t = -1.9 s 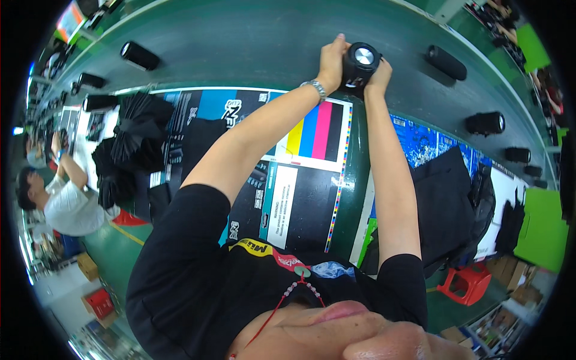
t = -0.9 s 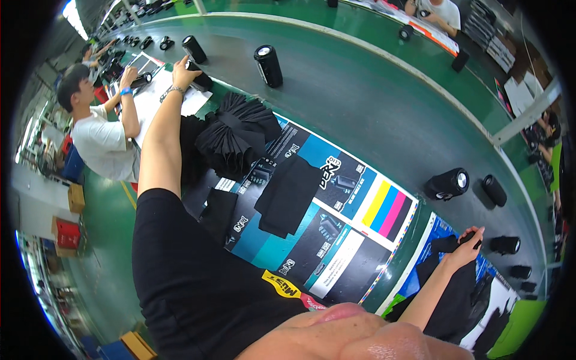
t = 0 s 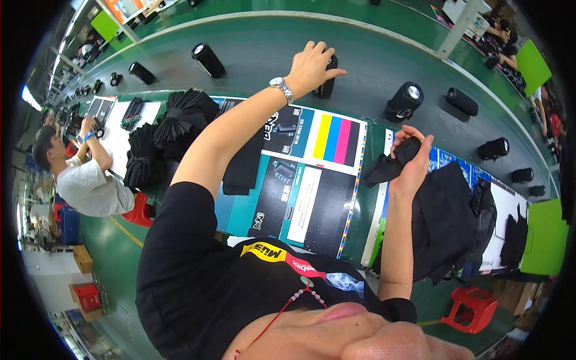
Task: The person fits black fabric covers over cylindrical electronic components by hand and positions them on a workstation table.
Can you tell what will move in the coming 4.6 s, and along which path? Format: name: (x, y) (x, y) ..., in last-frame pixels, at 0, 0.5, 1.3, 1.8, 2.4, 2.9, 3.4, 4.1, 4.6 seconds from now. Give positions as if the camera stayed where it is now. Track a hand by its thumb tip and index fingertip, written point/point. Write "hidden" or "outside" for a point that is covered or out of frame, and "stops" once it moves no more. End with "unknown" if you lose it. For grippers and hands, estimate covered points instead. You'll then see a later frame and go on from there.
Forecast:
black cylindrical speaker: (326, 76) (376, 83) (376, 83) (376, 83) (376, 83) (376, 83) (391, 78) (436, 86) (454, 89)
black fabric cover: (392, 162) (368, 124) (339, 132) (363, 103) (367, 76) (376, 86) (367, 93) (384, 103) (374, 89)
left hand: (343, 73)/(332, 49) (359, 115)/(361, 103) (344, 116)/(348, 117) (348, 87)/(352, 86) (355, 59)/(356, 64) (364, 69)/(360, 74) (371, 79)/(374, 80) (376, 63)/(388, 76) (352, 57)/(385, 69)
right hand: (433, 136)/(406, 127) (406, 92)/(372, 78) (350, 138)/(340, 130) (383, 95)/(380, 91) (382, 69)/(379, 68) (388, 84)/(383, 85) (390, 90)/(386, 95) (399, 98)/(395, 100) (398, 87)/(372, 90)

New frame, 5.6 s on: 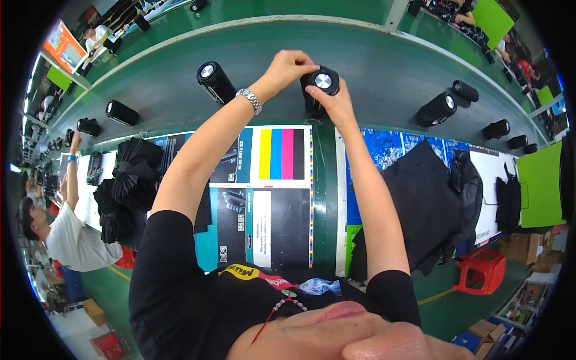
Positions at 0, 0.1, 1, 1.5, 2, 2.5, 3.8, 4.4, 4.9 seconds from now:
black cylindrical speaker: (320, 91) (332, 95) (346, 100) (361, 108) (312, 148) (352, 133) (411, 111) stops
black fabric cover: (319, 97) (323, 99) (344, 107) (363, 109) (361, 118) (359, 130) (409, 114) stops
black fabric cover: (185, 184) (185, 184) (185, 184) (185, 184) (197, 197) (199, 193) (224, 180) (268, 159) (292, 153)
black fabric cover: hidden hidden hidden hidden hidden hidden (243, 185) (288, 198) (322, 174)
left hand: (316, 66)/(313, 70) (322, 67)/(316, 66) (324, 60)/(349, 72) (327, 79)/(328, 80) (194, 185)/(184, 180) (192, 182)/(187, 177) (208, 167)/(212, 161) (255, 139)/(260, 135) (272, 124)/(288, 129)
right hand: (309, 87)/(325, 75) (311, 89)/(326, 77) (379, 65)/(356, 67) (385, 82)/(373, 83) (340, 103)/(344, 98) (368, 152)/(367, 107) (240, 168)/(235, 162) (285, 151)/(280, 145) (321, 130)/(319, 127)

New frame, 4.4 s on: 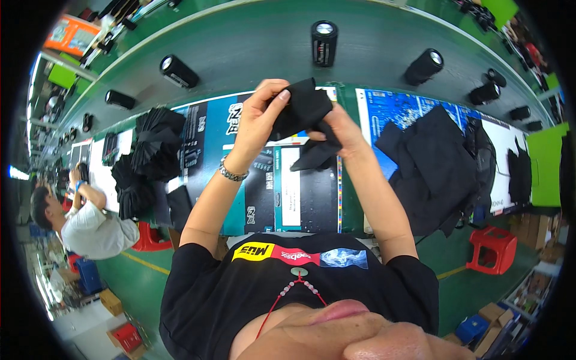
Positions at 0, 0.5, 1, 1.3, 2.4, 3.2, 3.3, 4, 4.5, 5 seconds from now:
black cylindrical speaker: (324, 43) (324, 43) (324, 43) (327, 47) (335, 61) (322, 32) (324, 38) (327, 40) (337, 38) (356, 37)
black fabric cover: (300, 108) (322, 102) (338, 33) (339, 40) (335, 67) (319, 30) (321, 35) (327, 43) (338, 41) (357, 36)
black fabric cover: (317, 151) (349, 126) hidden hidden (347, 90) (349, 69) (353, 74) (349, 75) (357, 76) (365, 69)
left hand: (283, 93)/(287, 90) (298, 80)/(313, 86) (322, 21)/(322, 22) (320, 31)/(323, 32) (323, 55)/(320, 54) (274, 22)/(290, 22) (296, 14)/(301, 12) (330, 16)/(323, 19) (332, 16)/(327, 16) (352, 20)/(349, 22)
right hand: (312, 105)/(306, 100) (345, 84)/(343, 82) (357, 24)/(361, 24) (349, 25)/(347, 26) (346, 59)/(347, 61) (327, 36)/(342, 12) (322, 43)/(335, 16) (327, 35)/(345, 34) (330, 39)/(345, 36) (342, 31)/(356, 33)

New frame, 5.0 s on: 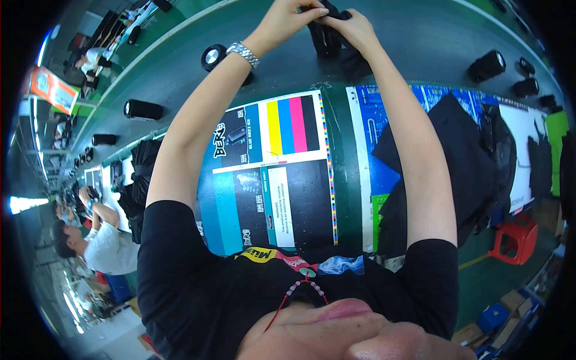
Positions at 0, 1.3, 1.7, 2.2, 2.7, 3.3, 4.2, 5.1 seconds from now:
black cylindrical speaker: (326, 32) (455, 48) stops
black cylindrical speaker: (219, 60) (219, 60) (219, 60) (219, 60) (219, 60) hidden hidden (317, 53)
black fabric cover: (326, 32) (453, 51) stops
black fabric cover: (355, 63) (395, 55) (323, 136) (297, 141) (284, 130) (303, 32) (300, 58) (317, 59)
black fabric cover: hidden hidden (313, 162) (298, 174) (303, 186) (328, 22) (344, 81) (347, 86)
left hand: (325, 9)/(323, 13) (308, 24)/(321, 29) (304, 137)/(303, 123) (260, 135)/(273, 129) (248, 125)/(261, 121) (270, 29)/(273, 28) (279, 32)/(295, 41) (305, 46)/(311, 45)
right hand: (319, 23)/(339, 22) (409, 19)/(403, 30) (340, 87)/(313, 100) (300, 147)/(294, 128) (287, 146)/(283, 140) (310, 20)/(318, 19) (308, 44)/(311, 50) (336, 62)/(341, 63)

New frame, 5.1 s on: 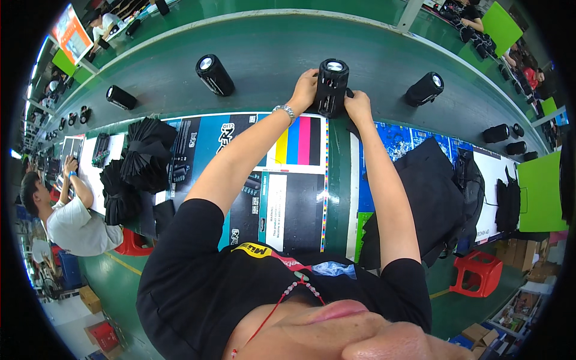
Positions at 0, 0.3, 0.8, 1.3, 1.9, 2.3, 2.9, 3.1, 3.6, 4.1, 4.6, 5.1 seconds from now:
black cylindrical speaker: (331, 87) (334, 92) (328, 77) (344, 88) (357, 92) (374, 96) (380, 101) (387, 98) (401, 116) stops
black fabric cover: (330, 93) (334, 96) (328, 76) (342, 93) (359, 87) (374, 92) (378, 106) (384, 103) (399, 118) stops
black fabric cover: (352, 121) (348, 137) (344, 132) (358, 130) (373, 129) (409, 129) (395, 93) (397, 85) (354, 129) (296, 143) (307, 138) (312, 72)
left hand: (327, 78)/(331, 79) (311, 60)/(337, 72) (299, 62)/(323, 64) (351, 59)/(350, 64) (362, 73)/(361, 72) (369, 57)/(372, 53) (367, 69)/(383, 83) (370, 68)/(382, 81) (345, 117)/(342, 107) (289, 119)/(293, 106) (295, 118)/(308, 113) (302, 53)/(306, 48)
right hand: (349, 98)/(352, 101) (348, 89)/(343, 98) (356, 76)/(340, 90) (339, 83)/(362, 77) (358, 80)/(366, 86) (398, 89)/(398, 89) (385, 79)/(381, 81) (400, 81)/(394, 84) (388, 91)/(357, 77) (303, 132)/(297, 129) (322, 119)/(323, 117) (334, 58)/(339, 57)

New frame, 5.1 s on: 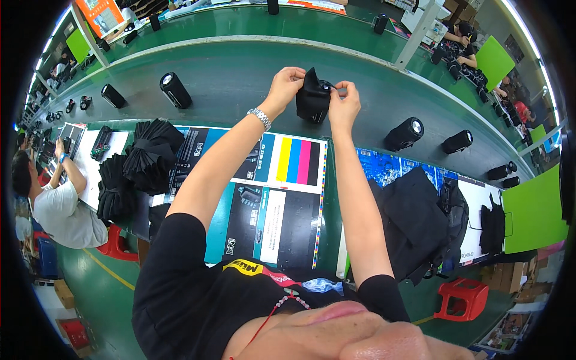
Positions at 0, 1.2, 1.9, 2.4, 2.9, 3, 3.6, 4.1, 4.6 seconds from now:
black cylindrical speaker: (318, 101) (318, 101) (357, 114) (371, 111) (381, 108) (389, 109) (350, 91) (375, 101) (386, 106)
black fabric cover: (312, 97) (338, 106) (342, 121) (344, 114) (354, 118) (363, 121) (334, 107) (340, 106) (349, 105)
left hand: (304, 78)/(309, 74) (336, 87)/(340, 93) (330, 102)/(334, 103) (332, 97)/(335, 99) (346, 86)/(363, 105) (343, 83)/(367, 99) (325, 73)/(332, 75) (347, 86)/(340, 86) (348, 91)/(348, 88)
right hand: (334, 86)/(338, 86) (353, 102)/(349, 102) (356, 116)/(355, 116) (360, 113)/(358, 110) (367, 117)/(368, 121) (373, 117)/(370, 122) (329, 99)/(350, 90) (336, 98)/(345, 94) (352, 107)/(346, 104)

